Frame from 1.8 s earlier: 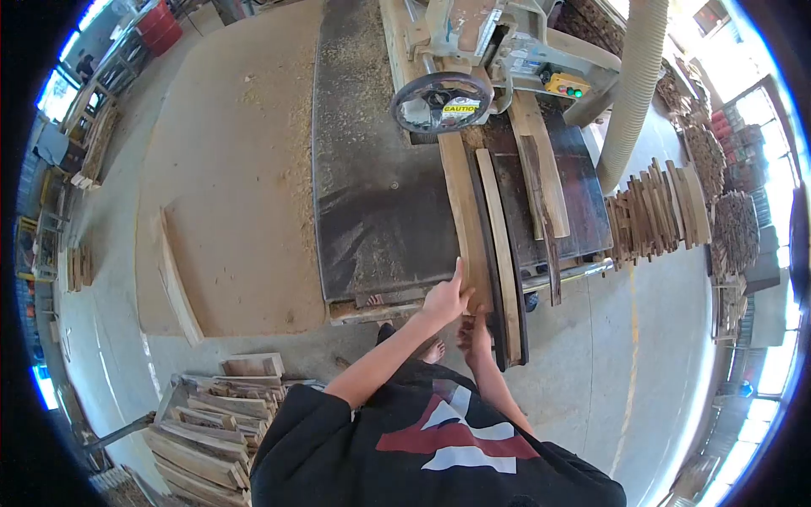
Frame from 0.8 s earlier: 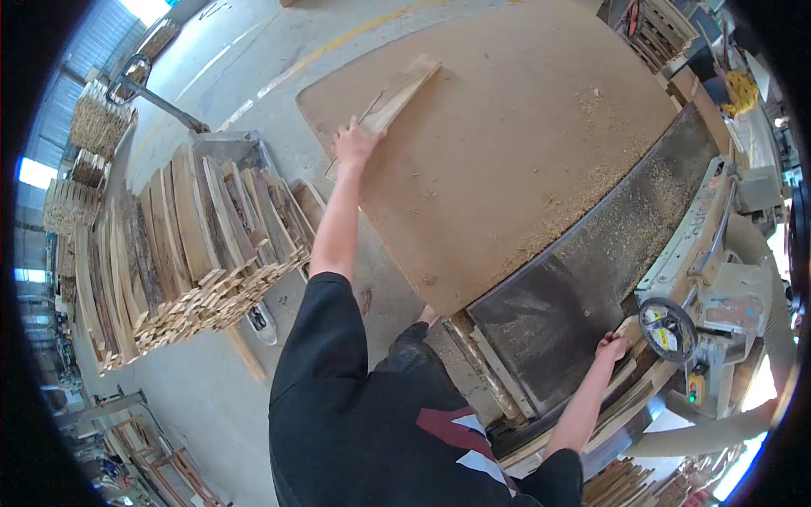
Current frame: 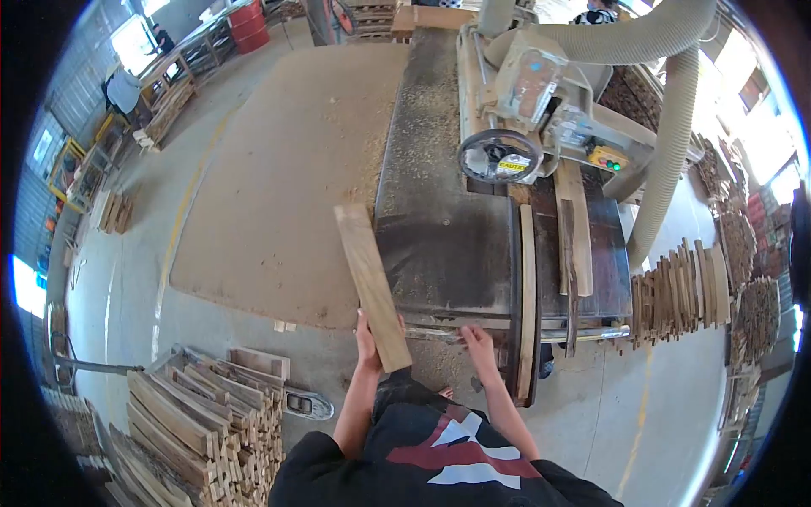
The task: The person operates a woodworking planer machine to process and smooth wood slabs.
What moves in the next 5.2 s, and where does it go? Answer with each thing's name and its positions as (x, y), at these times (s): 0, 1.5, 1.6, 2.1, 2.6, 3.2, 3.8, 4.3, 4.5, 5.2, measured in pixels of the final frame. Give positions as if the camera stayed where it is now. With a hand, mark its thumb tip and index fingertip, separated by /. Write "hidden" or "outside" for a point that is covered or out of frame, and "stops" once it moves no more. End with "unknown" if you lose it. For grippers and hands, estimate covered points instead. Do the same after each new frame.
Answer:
pale tapered wooden plank: (371, 286) (465, 287) (467, 284) (435, 277) (433, 278) (440, 283) (460, 283) (444, 301) (440, 311) (493, 261)
left hand: (356, 310)/(390, 308) (454, 328)/(446, 313) (451, 328)/(453, 323) (440, 342)/(418, 315) (423, 323)/(443, 346) (421, 328)/(423, 324) (470, 330)/(456, 302) (448, 328)/(448, 304) (444, 333)/(446, 315) (503, 310)/(498, 291)
right hand: (464, 329)/(460, 328) (446, 370)/(455, 357) (447, 371)/(460, 356) (462, 361)/(471, 348) (441, 384)/(462, 358) (450, 371)/(454, 343) (529, 349)/(541, 347) (527, 348)/(537, 348) stops

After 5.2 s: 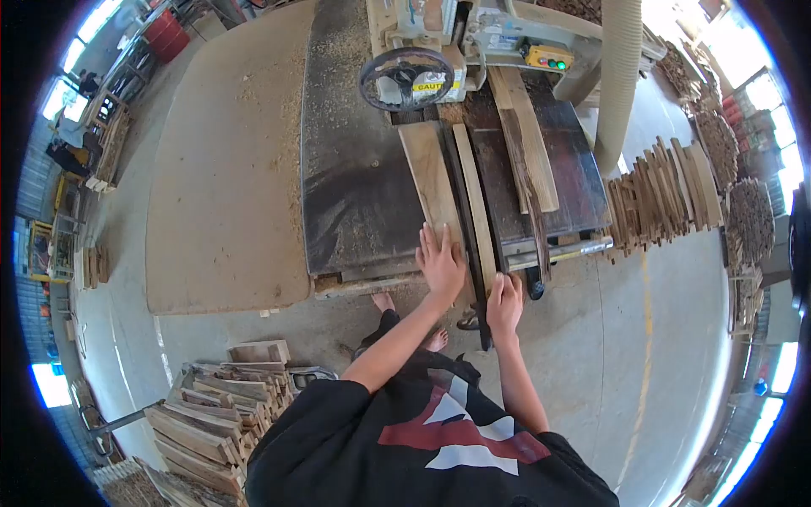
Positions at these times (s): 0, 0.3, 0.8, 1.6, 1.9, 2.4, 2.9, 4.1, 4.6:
pale tapered wooden plank: (433, 193) (433, 147) (433, 150) (441, 151) (441, 149) (435, 125) hidden hidden hidden
black guide fence with wooden strip: (476, 215) (477, 201) (476, 208) (484, 202) (477, 197) (486, 196) (462, 252) hidden hidden
left hand: (453, 245)/(443, 225) (447, 177)/(440, 158) (431, 155)/(419, 143) (422, 194)/(431, 212) (421, 181)/(438, 201) (411, 129)/(423, 143) (368, 306)/(360, 317) outside outside
right hand: (491, 279)/(498, 281) (489, 275)/(499, 275) (482, 275)/(499, 275) (488, 280)/(502, 281) (485, 279)/(501, 277) (488, 276)/(503, 276) (479, 283)/(499, 272) outside/(226, 497) outside/(228, 498)

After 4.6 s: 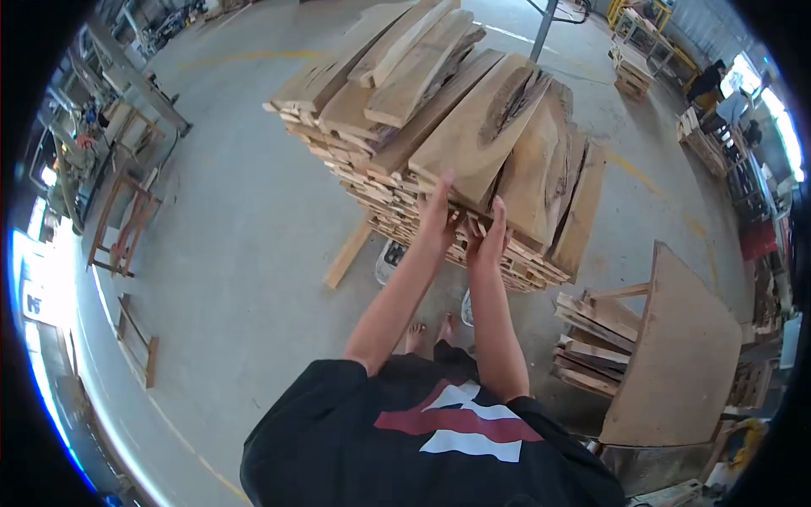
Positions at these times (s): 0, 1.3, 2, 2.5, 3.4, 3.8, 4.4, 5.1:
bundle of dark-streaked wood slabs: (509, 152) (501, 179) (501, 206) (508, 223) (513, 255) (537, 250) (671, 344) (660, 380)
left hand: (449, 178)/(430, 183) (426, 199)/(439, 214) (420, 231)/(441, 238) (450, 219)/(457, 224) (452, 226)/(456, 235) (486, 203)/(489, 218) (683, 288)/(671, 302) (534, 291)/(525, 290)
right hand: (499, 206)/(503, 208) (565, 235)/(542, 226) (577, 235)/(556, 228) (584, 219)/(563, 214) (592, 260)/(570, 250) (616, 296)/(601, 280) (673, 395)/(662, 405) (628, 353)/(637, 352)

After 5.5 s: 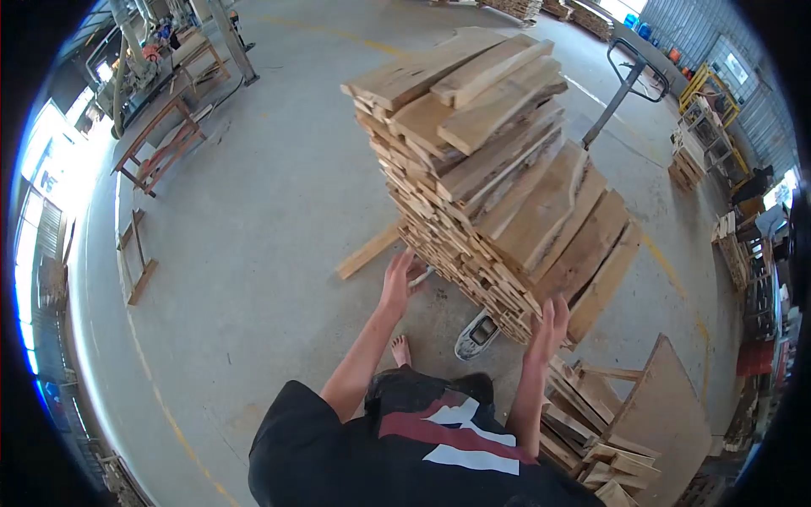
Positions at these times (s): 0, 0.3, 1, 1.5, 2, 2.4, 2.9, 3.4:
bundle of wide knotty wood slabs: (437, 91) (437, 91) (437, 91) (437, 91) (461, 127) (452, 134) (440, 135) (461, 140)
thick tan wooden plank: (498, 105) (498, 105) (498, 105) (515, 106) (558, 112) (564, 139) (582, 167) hidden
narrow wooden plank: (503, 72) (503, 72) (503, 72) (503, 72) (511, 74) (513, 91) (511, 93) (520, 107)
left hand: (418, 253)/(422, 255) (421, 147)/(412, 162) (435, 142)/(435, 155) (348, 140)/(368, 143) (353, 87)/(363, 92) (364, 92)/(374, 108) (356, 118)/(378, 128) (371, 118)/(415, 146)
right hand: (560, 309)/(569, 302) (513, 185)/(527, 184) (510, 139)/(522, 143) (522, 144)/(537, 148) (547, 204)/(577, 187) (532, 219)/(557, 219) (561, 213)/(580, 207) (502, 179)/(531, 181)

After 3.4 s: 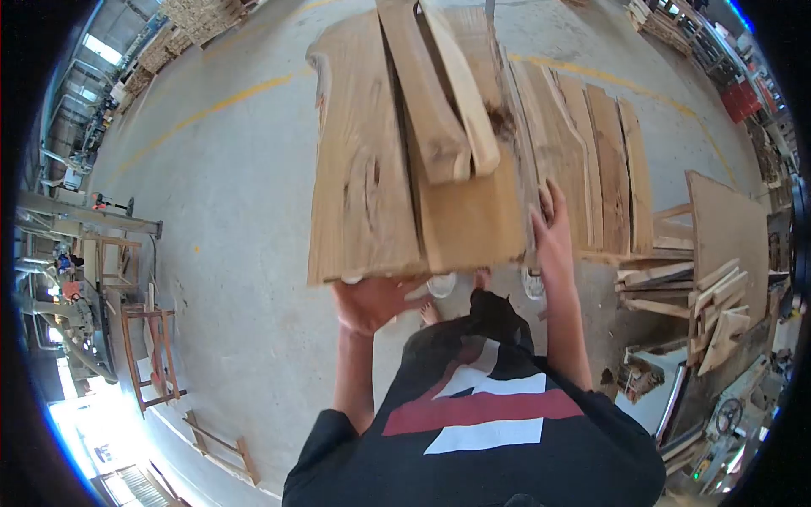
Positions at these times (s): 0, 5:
bundle of wide knotty wood slabs: (412, 158) (504, 237)
narrow wooden plank: (464, 89) (579, 240)
right hand: (527, 209)/(548, 179) (554, 382)/(541, 378)

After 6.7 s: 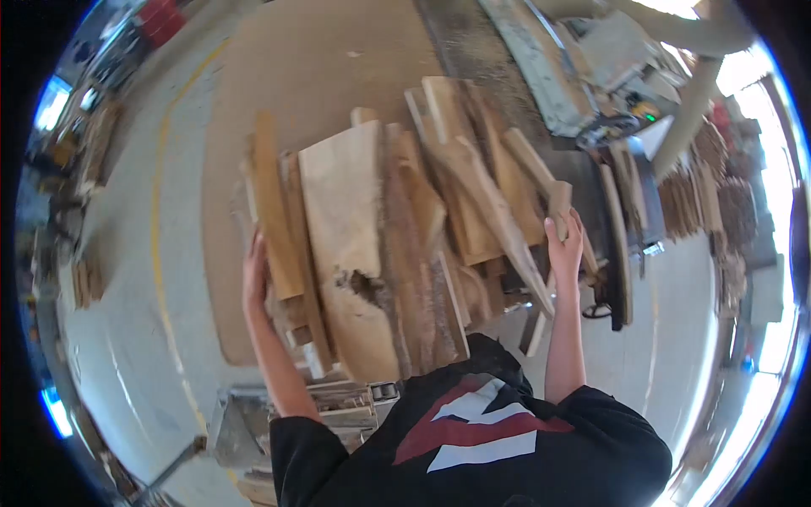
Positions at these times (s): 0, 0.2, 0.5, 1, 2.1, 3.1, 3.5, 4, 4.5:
narrow wooden plank: (549, 266) (551, 283) (554, 292) (627, 285) (594, 234) (607, 241) (599, 194) (589, 168) hidden
narrow rough-edged wooden plank: (545, 184) (545, 184) (545, 184) (545, 184) (533, 200) (542, 211) (542, 211) (542, 211) (564, 233)
left hand: (260, 235)/(259, 225) (248, 242)/(245, 233) (241, 258)/(231, 252) (604, 323)/(606, 302) (581, 249)/(575, 237) (614, 257)/(611, 242) (600, 193)/(598, 178) (598, 205)/(597, 191) (604, 280)/(582, 257)
right hand: (548, 222)/(560, 210) (564, 266)/(576, 259) (549, 298)/(552, 295) (637, 284)/(633, 275) (596, 303)/(602, 292) (607, 301)/(593, 307) (603, 236)/(598, 247) (592, 185)/(583, 192) (602, 297)/(588, 298)

